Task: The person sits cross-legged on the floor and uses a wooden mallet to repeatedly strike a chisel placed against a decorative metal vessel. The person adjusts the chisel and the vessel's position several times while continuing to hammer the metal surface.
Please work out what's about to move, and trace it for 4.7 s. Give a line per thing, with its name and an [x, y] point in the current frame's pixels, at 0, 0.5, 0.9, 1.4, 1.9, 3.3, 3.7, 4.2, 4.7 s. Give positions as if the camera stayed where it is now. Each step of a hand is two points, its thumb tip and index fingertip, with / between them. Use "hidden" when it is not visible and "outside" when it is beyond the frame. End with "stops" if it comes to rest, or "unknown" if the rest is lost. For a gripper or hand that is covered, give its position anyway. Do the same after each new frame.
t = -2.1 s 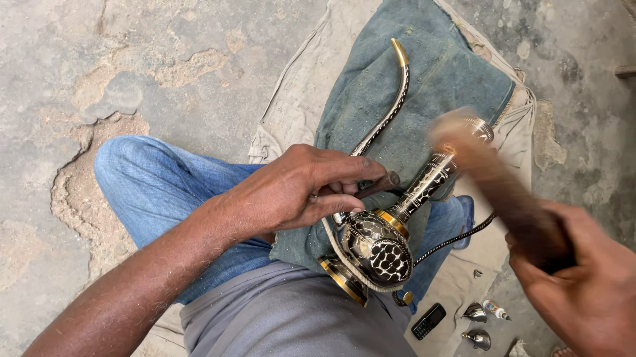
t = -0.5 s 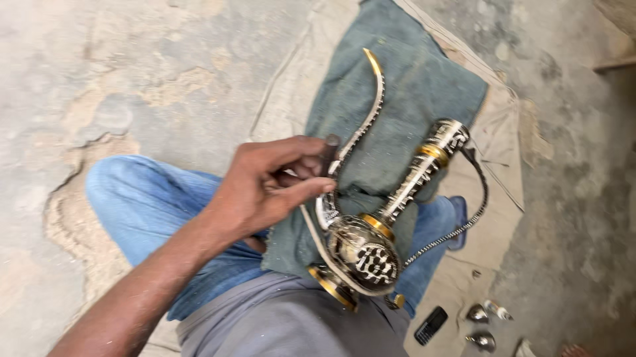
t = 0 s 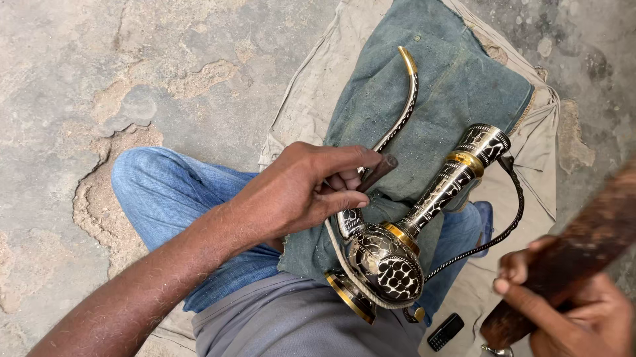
wooden mallet: [566, 260] [559, 194] [501, 207] [493, 213] [491, 206] [562, 199] [531, 217] [521, 209] [597, 193]
metal chisel: [372, 178] [384, 186] [385, 189] stops
left hand: [361, 207]/[381, 159] [373, 211]/[396, 168] [375, 213]/[400, 173] [371, 216]/[395, 179] [377, 214]/[401, 172] [374, 214]/[403, 175] [370, 215]/[398, 180] [372, 216]/[402, 177] [371, 213]/[401, 173]
right hand: [512, 285]/[530, 257] [532, 252]/[542, 230] [532, 256]/[539, 220] [517, 254]/[520, 226] [518, 260]/[524, 217] [525, 251]/[540, 228] [529, 251]/[548, 217] [519, 249]/[532, 212] [536, 251]/[564, 230]

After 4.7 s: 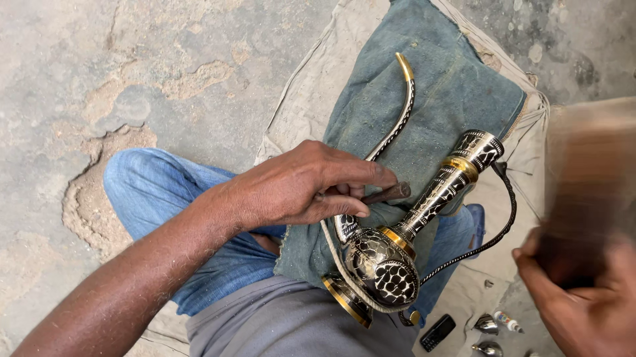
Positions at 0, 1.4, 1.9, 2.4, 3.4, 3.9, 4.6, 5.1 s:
wooden mallet: [584, 198] [567, 203] [586, 259] [582, 211] [607, 298] [523, 276] hidden hidden
metal chisel: [380, 196] [381, 196] [379, 195] [380, 187] [333, 149] [324, 157] [347, 142] [386, 176]
left hand: [367, 217]/[396, 178] [370, 219]/[393, 180] [371, 222]/[393, 178] [365, 218]/[383, 176] [347, 181]/[355, 137] [329, 183]/[328, 149] [353, 172]/[354, 137] [375, 204]/[397, 163]
right hand: [526, 254]/[553, 234] [502, 267]/[525, 226] [510, 256]/[536, 221] [509, 262]/[535, 233] [521, 266]/[540, 241] [503, 270]/[509, 257] [473, 282]/[487, 256] [473, 294]/[492, 261]

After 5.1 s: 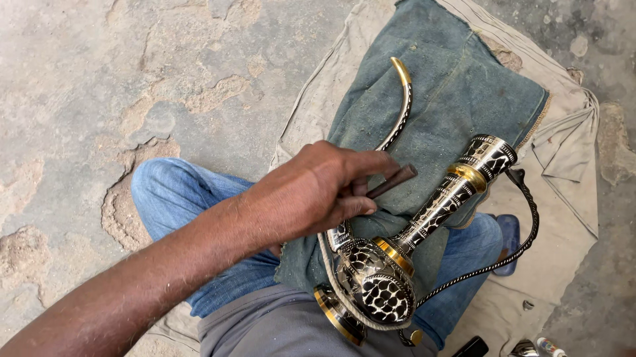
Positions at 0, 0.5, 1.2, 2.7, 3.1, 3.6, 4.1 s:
wooden mallet: hidden [518, 254] [462, 284] [424, 310] [413, 315] [413, 314] [409, 309]
metal chisel: [386, 185] [394, 198] [230, 211] [343, 220] [376, 235] [423, 256] [406, 245]
left hand: [374, 215]/[397, 172] [375, 223]/[404, 192] [238, 210]/[238, 184] [351, 256]/[351, 233] [378, 273]/[381, 248] [419, 293]/[410, 272] [407, 286]/[406, 261]
right hand: [500, 317]/[523, 280] [487, 311]/[512, 277] [433, 304]/[441, 286] [411, 321]/[431, 293] [396, 319]/[419, 288] [395, 312]/[418, 288] [395, 311]/[416, 289]

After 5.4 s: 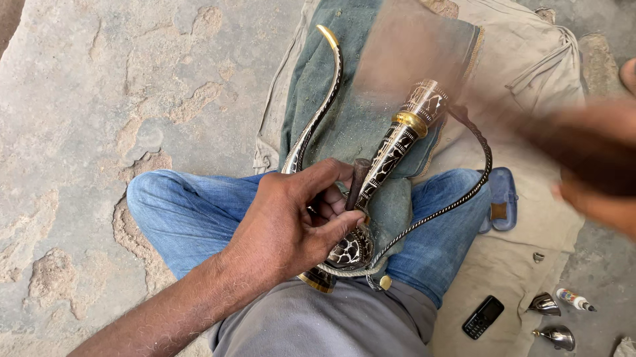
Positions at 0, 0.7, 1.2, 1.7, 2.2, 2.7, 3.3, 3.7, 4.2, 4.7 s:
wooden mallet: [527, 124] [415, 293] hidden hidden hidden hidden hidden hidden hidden hidden
metal chisel: [356, 188] [250, 141] [289, 129] [239, 102] [271, 200] [259, 165] [260, 196] [272, 131] [278, 186] [216, 183]
engraved black and gold metal ewer: [358, 206] [358, 206] [340, 203] [350, 195] [344, 197] [325, 168] [333, 192] stops
pale rope cord: [343, 274] [343, 274] [343, 274] [343, 274] [343, 274] [343, 274] [316, 236] [326, 158] [340, 178] [334, 200]
left hand: [354, 222]/[352, 187] [261, 150]/[268, 143] [317, 138]/[312, 126] [267, 100]/[286, 104] [285, 200]/[282, 181] [275, 169]/[282, 178] [274, 217]/[263, 195] [279, 149]/[252, 106] [281, 176]/[286, 140] [235, 186]/[238, 161]
right hand: [532, 179]/[521, 115] [436, 262]/[446, 242] [424, 225]/[412, 212] [270, 141]/[289, 140] [429, 188]/[424, 172] [400, 190]/[396, 178] [361, 246]/[363, 235] [379, 182]/[388, 163] [388, 189]/[384, 175] [425, 234]/[431, 217]

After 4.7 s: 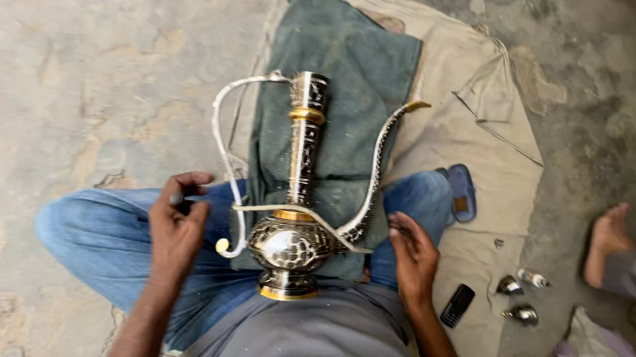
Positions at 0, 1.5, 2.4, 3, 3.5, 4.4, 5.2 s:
wooden mallet: hidden hidden [442, 256] [523, 249] [462, 246] [471, 235] [458, 262]
metal chisel: [180, 203] [311, 222] [381, 219] [388, 223] [386, 222] [388, 225] [388, 230]
left hand: [201, 205]/[202, 178] [302, 231]/[307, 212] [373, 240]/[394, 211] [372, 235]/[399, 205] [373, 239]/[395, 205] [373, 240]/[401, 209] [375, 249]/[399, 217]
right hand: [394, 236]/[398, 218] [400, 188]/[398, 178] [379, 270]/[391, 250] [452, 286]/[466, 264] [478, 276]/[481, 246] [485, 275]/[487, 241] [472, 291]/[478, 257]

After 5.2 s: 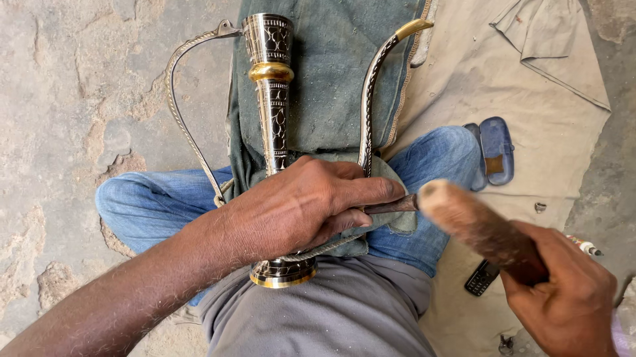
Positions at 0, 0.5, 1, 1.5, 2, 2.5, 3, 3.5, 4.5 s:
wooden mallet: [484, 233] [580, 231] [567, 262] [480, 243] [512, 235] [577, 227] [535, 241] [495, 243] [602, 226]
metal chisel: [388, 206] [388, 208] [391, 210] [386, 215] [388, 213] [391, 213] [389, 214] [388, 216] [392, 166]
left hand: [371, 229]/[402, 190] [375, 229]/[412, 196] [373, 229]/[409, 195] [365, 229]/[405, 200] [363, 231]/[406, 202] [367, 233]/[413, 202] [370, 236]/[418, 206] [370, 237]/[415, 208] [378, 200]/[392, 162]
right hand: [499, 265]/[508, 227] [503, 247]/[526, 216] [506, 259]/[532, 237] [490, 268]/[498, 233] [497, 265]/[515, 238] [505, 261]/[523, 229] [497, 255]/[517, 233] [488, 264]/[512, 232] [510, 255]/[536, 227]

